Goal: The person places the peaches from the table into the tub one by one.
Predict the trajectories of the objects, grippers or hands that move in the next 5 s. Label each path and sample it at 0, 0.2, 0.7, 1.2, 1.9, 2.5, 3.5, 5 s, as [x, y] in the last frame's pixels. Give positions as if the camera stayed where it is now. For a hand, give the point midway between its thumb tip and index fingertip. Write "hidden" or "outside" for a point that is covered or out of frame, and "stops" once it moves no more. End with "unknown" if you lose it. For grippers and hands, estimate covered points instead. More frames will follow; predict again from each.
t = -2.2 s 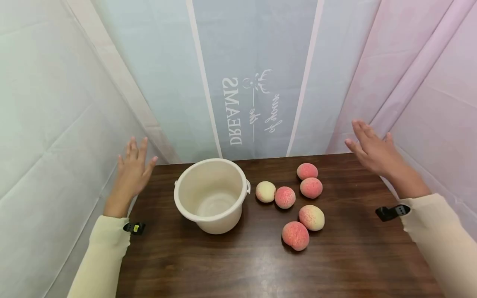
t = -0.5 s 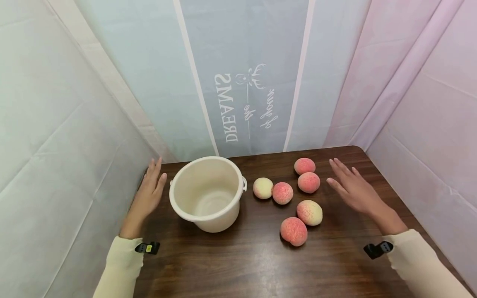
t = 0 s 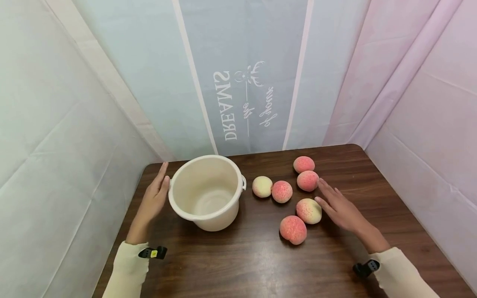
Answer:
white plastic tub: [206, 192] [206, 192] [207, 192] [211, 192] [219, 198] [222, 199] stops
yellow and pink peach: [309, 211] [309, 211] [309, 211] [309, 211] [308, 212] [308, 212] [307, 202] [261, 169]
left hand: [169, 170] [172, 173] [176, 176] [178, 178] [186, 181] [189, 182] unknown
right hand: [322, 190] [320, 194] [315, 200] [311, 204] [311, 209] [310, 210] [311, 199] [265, 163]

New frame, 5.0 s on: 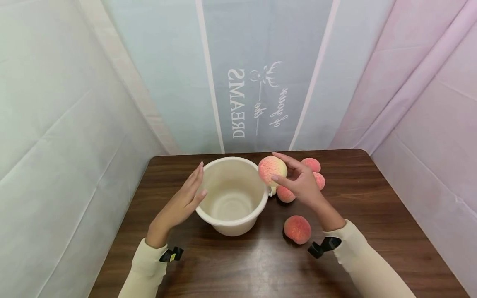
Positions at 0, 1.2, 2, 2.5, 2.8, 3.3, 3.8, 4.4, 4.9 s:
yellow and pink peach: [273, 171] [239, 192] [237, 217] stops
right hand: [277, 165] [236, 192] [239, 194] [245, 194] [253, 192] [272, 197] [294, 204] [314, 211] [321, 220]

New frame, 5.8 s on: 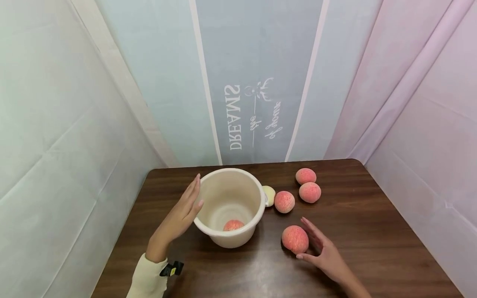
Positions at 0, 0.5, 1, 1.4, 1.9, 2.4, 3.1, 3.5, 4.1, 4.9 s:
large pink peach: [295, 239] [296, 240] [295, 239] [296, 231] [294, 221] [292, 212] [283, 196] [277, 193] [264, 194] [258, 196]
right hand: [306, 239] [299, 242] [298, 240] [300, 231] [301, 220] [298, 212] [291, 196] [284, 193] [268, 193] [258, 195]

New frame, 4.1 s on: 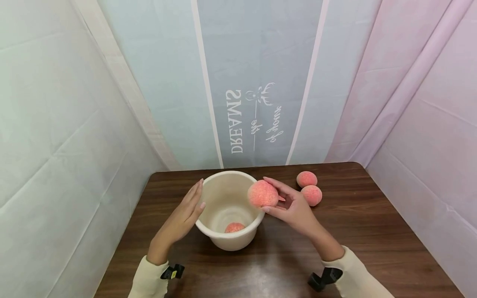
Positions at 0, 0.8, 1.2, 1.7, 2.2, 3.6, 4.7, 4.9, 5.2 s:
large pink peach: [263, 195] [258, 198] [258, 199] [255, 201] [229, 224] stops
right hand: [268, 195] [258, 197] [254, 198] [253, 201] [253, 205] [280, 200] [290, 201] stops

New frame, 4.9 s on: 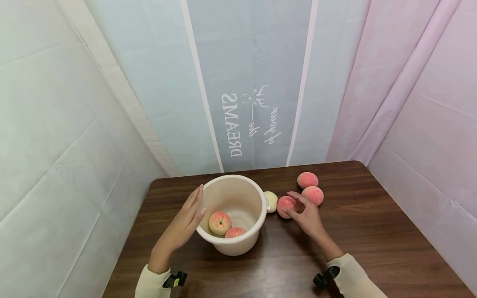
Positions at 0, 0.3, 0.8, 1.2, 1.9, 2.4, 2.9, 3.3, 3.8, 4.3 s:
pink peach: [287, 207] [287, 207] [287, 207] [287, 207] [286, 205] [284, 201] [280, 196] [278, 194] [274, 190] [267, 190]
right hand: [291, 203] [293, 205] [292, 206] [291, 206] [292, 204] [289, 199] [286, 194] [285, 192] [281, 189] [274, 190]

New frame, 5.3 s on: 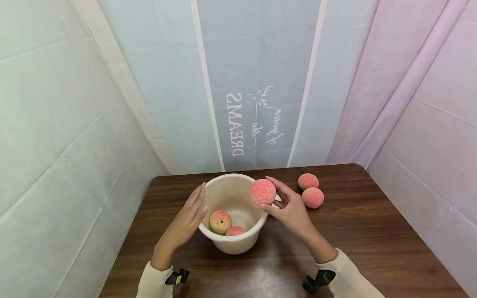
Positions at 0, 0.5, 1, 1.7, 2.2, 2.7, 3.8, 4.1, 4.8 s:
pink peach: [263, 193] [258, 195] [252, 199] [249, 202] [244, 216] stops
right hand: [267, 193] [263, 195] [255, 200] [252, 203] [254, 203] [257, 202] [273, 192] [275, 191] [277, 192]

